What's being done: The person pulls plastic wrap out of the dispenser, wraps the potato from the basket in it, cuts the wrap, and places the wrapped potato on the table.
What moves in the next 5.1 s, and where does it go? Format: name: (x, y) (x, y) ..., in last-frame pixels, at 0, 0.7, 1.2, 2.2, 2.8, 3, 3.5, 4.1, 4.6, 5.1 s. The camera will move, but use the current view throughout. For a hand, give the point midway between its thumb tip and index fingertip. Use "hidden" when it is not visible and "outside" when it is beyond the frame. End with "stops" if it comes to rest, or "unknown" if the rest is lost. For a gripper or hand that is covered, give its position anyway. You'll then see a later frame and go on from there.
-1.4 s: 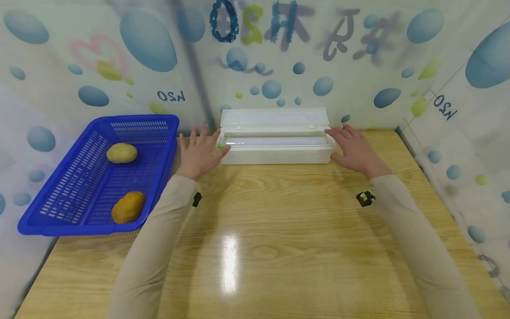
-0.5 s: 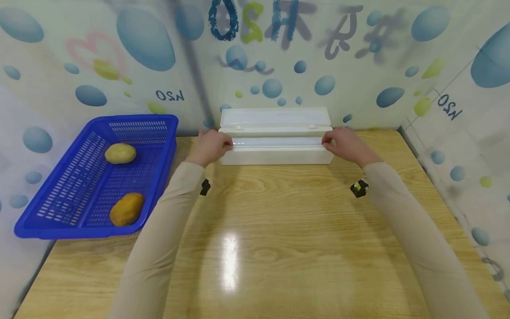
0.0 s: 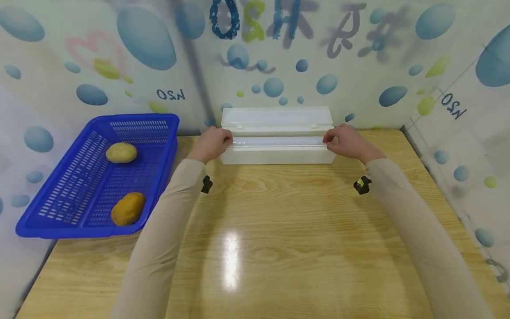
clear plastic wrap sheet: (278, 143) (278, 142) (278, 138) (278, 131) (279, 123) (279, 120) (280, 109) (282, 98) (284, 96) (288, 127)
left hand: (227, 143) (226, 141) (227, 134) (221, 122) (217, 106) (216, 102) (211, 80) (205, 52) (198, 44) (200, 120)
right hand: (323, 143) (322, 142) (323, 134) (330, 122) (336, 106) (338, 99) (348, 78) (361, 51) (371, 46) (380, 107)

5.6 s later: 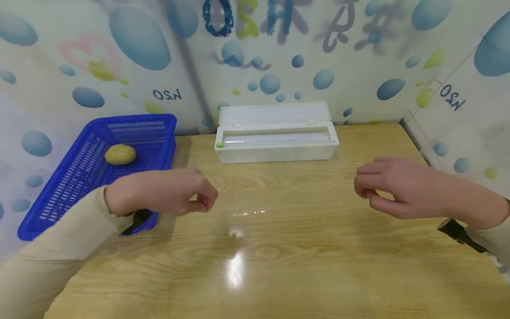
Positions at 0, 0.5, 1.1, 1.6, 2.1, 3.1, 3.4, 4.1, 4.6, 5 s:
clear plastic wrap sheet: (282, 173) (281, 191) stops
orange-brown potato: (126, 209) (126, 209) (126, 209) (126, 209) (126, 209) (126, 209) (126, 209) (131, 185) (173, 170) (246, 186)
left hand: (201, 212) (217, 237) (226, 242) (223, 241) (213, 232) (135, 180) unknown
right hand: (360, 197) (339, 240) (335, 238) stops

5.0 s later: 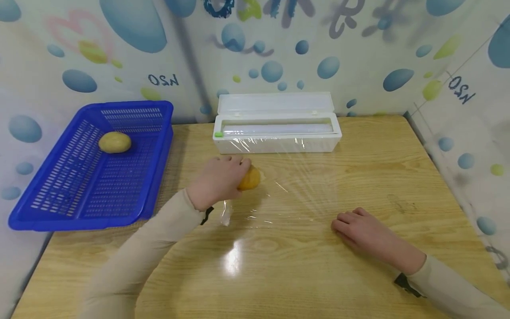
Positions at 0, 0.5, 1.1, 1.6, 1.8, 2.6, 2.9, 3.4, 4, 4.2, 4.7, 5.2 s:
clear plastic wrap sheet: (280, 184) (282, 182) (281, 182) (282, 181) (282, 181) (283, 180) (283, 179) (282, 182) (281, 176) (280, 172) (280, 168) (280, 167)
orange-brown potato: (245, 178) (281, 184) (283, 191) (281, 190) (281, 190) (281, 190) (281, 190) (280, 186) (279, 184) (277, 182) stops
left hand: (239, 182) (278, 187) (282, 193) (261, 193) (236, 214) (237, 218) (228, 215) (223, 228) (216, 217) (217, 205) (219, 188) (219, 182)
right hand: (331, 233) (331, 232) (329, 231) (330, 229) (333, 227) (336, 217) (337, 216) (337, 221) (337, 212) (334, 202) (335, 186) (333, 179)

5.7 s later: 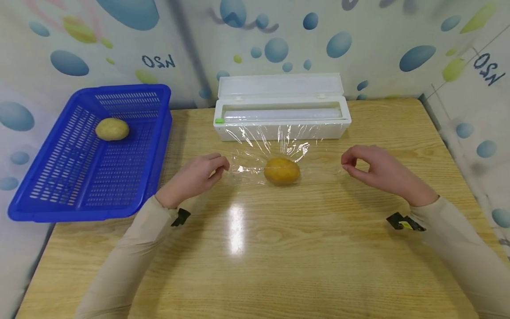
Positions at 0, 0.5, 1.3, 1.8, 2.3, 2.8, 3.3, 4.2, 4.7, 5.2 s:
left hand: (220, 170) (221, 165) (224, 159) (226, 162) (227, 164) (229, 164) (223, 164) (218, 160) (265, 163) (265, 163)
right hand: (341, 168) (339, 162) (335, 158) (332, 160) (328, 164) (327, 166) (337, 169) (329, 164) (284, 159) (284, 160)

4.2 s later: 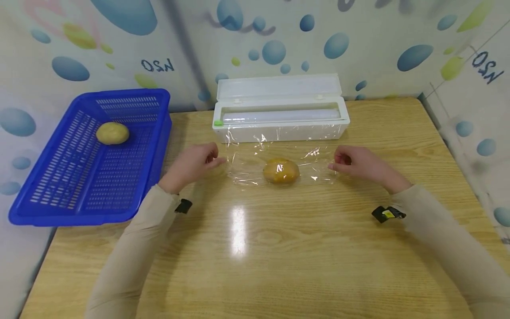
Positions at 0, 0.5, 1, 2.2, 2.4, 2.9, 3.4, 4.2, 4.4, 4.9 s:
clear plastic wrap sheet: (281, 157) (280, 156) (281, 156) (280, 156) (280, 156) (281, 154) (282, 153) (281, 146) stops
orange-brown potato: (281, 171) (280, 170) (281, 172) (280, 171) (280, 171) (283, 167) (283, 162) (281, 152) (281, 148) (281, 145)
left hand: (218, 162) (264, 164) (264, 164) (269, 160) (269, 163) (276, 168) (274, 163) (271, 150) (269, 147) (268, 144)
right hand: (329, 165) (283, 160) (283, 161) (281, 173) (280, 172) (281, 168) (279, 163) (282, 151) (282, 146) (284, 142)

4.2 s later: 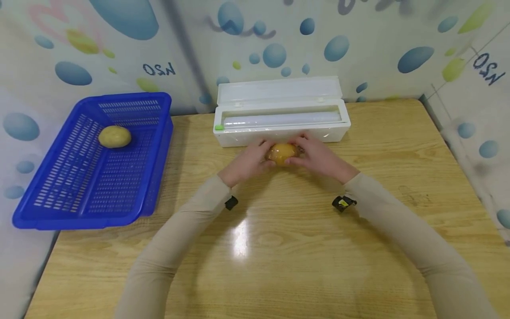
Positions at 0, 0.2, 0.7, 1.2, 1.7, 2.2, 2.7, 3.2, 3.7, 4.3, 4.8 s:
clear plastic wrap sheet: (282, 149) (282, 148) (282, 146) (281, 148) (281, 147) (281, 146) (281, 147) (281, 147) (280, 148) (256, 156) (256, 156)
left hand: (272, 152) (270, 150) (269, 147) (269, 148) (269, 148) (269, 147) (269, 146) (268, 149) (256, 149) (218, 127) (219, 130)
right hand: (282, 154) (283, 149) (285, 145) (290, 142) (290, 143) (287, 150) (287, 151) (288, 151) (291, 147) (272, 139) (236, 131)

